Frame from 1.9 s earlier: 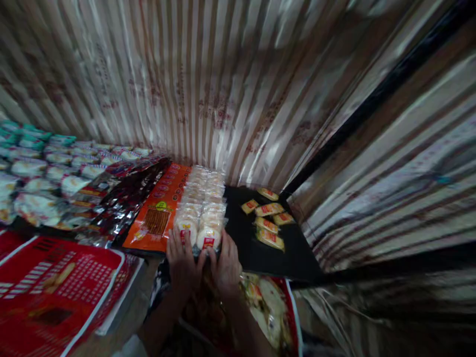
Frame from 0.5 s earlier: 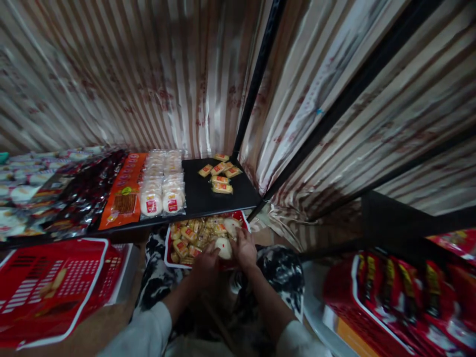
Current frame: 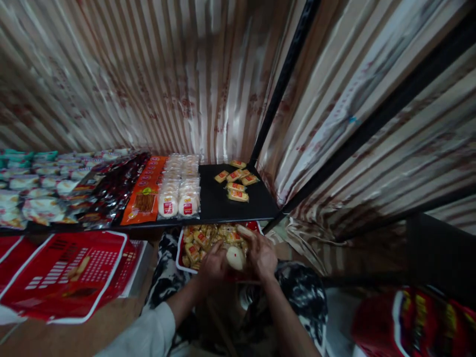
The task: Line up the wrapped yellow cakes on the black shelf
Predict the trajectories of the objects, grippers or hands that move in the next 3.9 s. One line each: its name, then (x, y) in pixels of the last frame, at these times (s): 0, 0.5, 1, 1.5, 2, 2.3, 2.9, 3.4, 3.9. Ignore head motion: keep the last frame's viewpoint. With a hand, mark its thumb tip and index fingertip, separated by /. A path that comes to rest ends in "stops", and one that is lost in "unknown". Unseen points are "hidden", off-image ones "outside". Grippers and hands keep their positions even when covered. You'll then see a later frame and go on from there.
round white rice cracker packet with red label: (235, 258) (233, 242) (213, 260) (199, 251) (172, 222) (167, 210) (169, 207) stops
left hand: (223, 259)/(228, 252) (217, 249)/(214, 240) (210, 257)/(212, 250) (192, 247)/(195, 239) (164, 221)/(163, 212) (165, 216)/(157, 203) (172, 213)/(162, 201) stops
right hand: (254, 239)/(252, 233) (241, 241)/(239, 241) (221, 261)/(219, 256) (203, 252)/(203, 250) (177, 223)/(179, 222) (174, 215)/(177, 215) (180, 213)/(181, 205) (191, 208)/(196, 195) (196, 213)/(200, 200)

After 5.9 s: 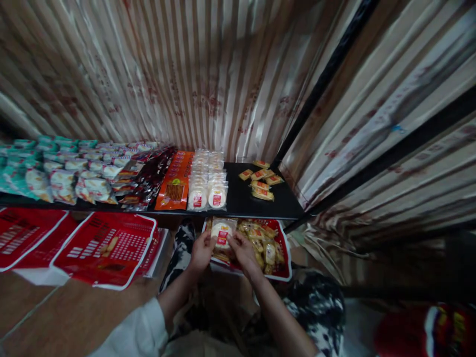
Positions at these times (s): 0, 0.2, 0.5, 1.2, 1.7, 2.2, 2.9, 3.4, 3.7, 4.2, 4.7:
round white rice cracker packet with red label: (222, 234) (219, 223) (218, 207) (218, 203) (218, 201) (218, 200) (217, 196) (217, 196) (217, 196) (217, 196) (216, 201)
left hand: (218, 236)/(216, 236) (213, 227)/(213, 223) (211, 218)/(208, 207) (204, 212)/(202, 202) (203, 210)/(203, 202) (217, 209)/(217, 195) (219, 205)/(216, 192) (219, 203)/(217, 191) (219, 202)/(217, 189) (211, 199)/(204, 185) (205, 195)/(195, 182)
right hand: (227, 235)/(225, 237) (224, 223)/(224, 223) (223, 207)/(222, 207) (224, 203)/(225, 203) (225, 203)/(225, 203) (225, 203)/(225, 203) (224, 181)/(227, 174) (222, 170)/(223, 175) (222, 168)/(224, 173) (215, 175)/(217, 166) (219, 184)/(226, 178)

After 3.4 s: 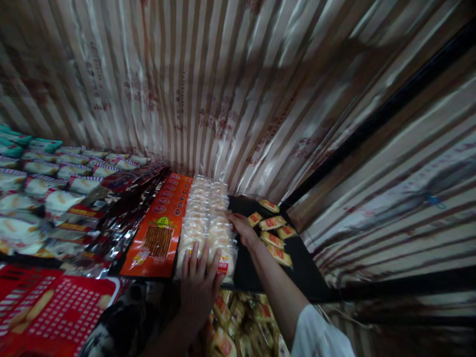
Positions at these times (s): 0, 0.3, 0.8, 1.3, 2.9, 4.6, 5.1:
left hand: (222, 273)/(221, 251) (222, 270)/(221, 248) (212, 265)/(204, 242) (201, 253)/(190, 233) (173, 238)/(176, 221) (182, 208)/(181, 207) unknown
right hand: (226, 213)/(226, 218) (227, 211)/(227, 216) (221, 226)/(223, 211) (223, 239)/(230, 226) (223, 340)/(220, 309) (249, 243)/(243, 229) (222, 180)/(217, 180)

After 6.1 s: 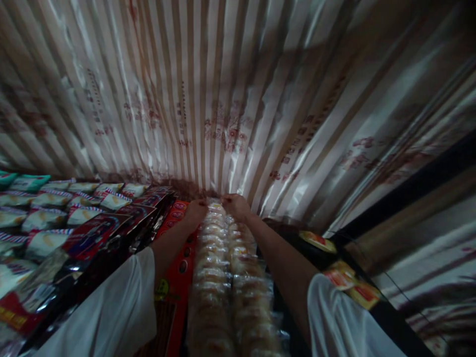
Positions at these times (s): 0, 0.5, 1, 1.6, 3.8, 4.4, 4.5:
right hand: (222, 202)/(218, 203) (223, 204)/(217, 205) (226, 207)/(220, 207) (224, 206)/(219, 207) (222, 216)/(219, 217) (218, 221)/(218, 219) (218, 223)/(218, 222)

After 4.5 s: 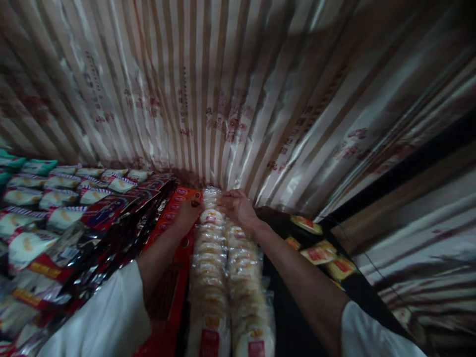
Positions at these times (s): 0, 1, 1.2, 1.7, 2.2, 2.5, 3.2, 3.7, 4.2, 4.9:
right hand: (218, 206)/(218, 205) (219, 214)/(217, 215) (219, 213)/(217, 212) (217, 220)/(217, 222) (218, 227)/(218, 228) (217, 226)/(215, 226) (215, 248)/(216, 246) (221, 240)/(220, 242) (221, 245)/(217, 244) (223, 247)/(220, 248)

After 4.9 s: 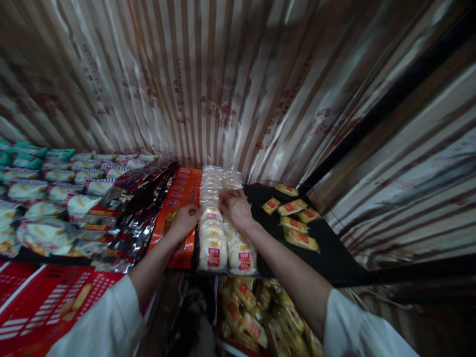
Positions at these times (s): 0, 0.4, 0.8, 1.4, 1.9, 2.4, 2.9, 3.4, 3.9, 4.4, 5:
right hand: (222, 203)/(220, 205) (219, 214)/(218, 213) (219, 209)/(217, 210) (219, 221)/(219, 221) (220, 220)/(220, 219) (220, 240)/(218, 238) (239, 204)/(233, 202) (247, 169)/(242, 169) (235, 172)/(234, 175) (235, 171)/(233, 170) (235, 172)/(237, 174)

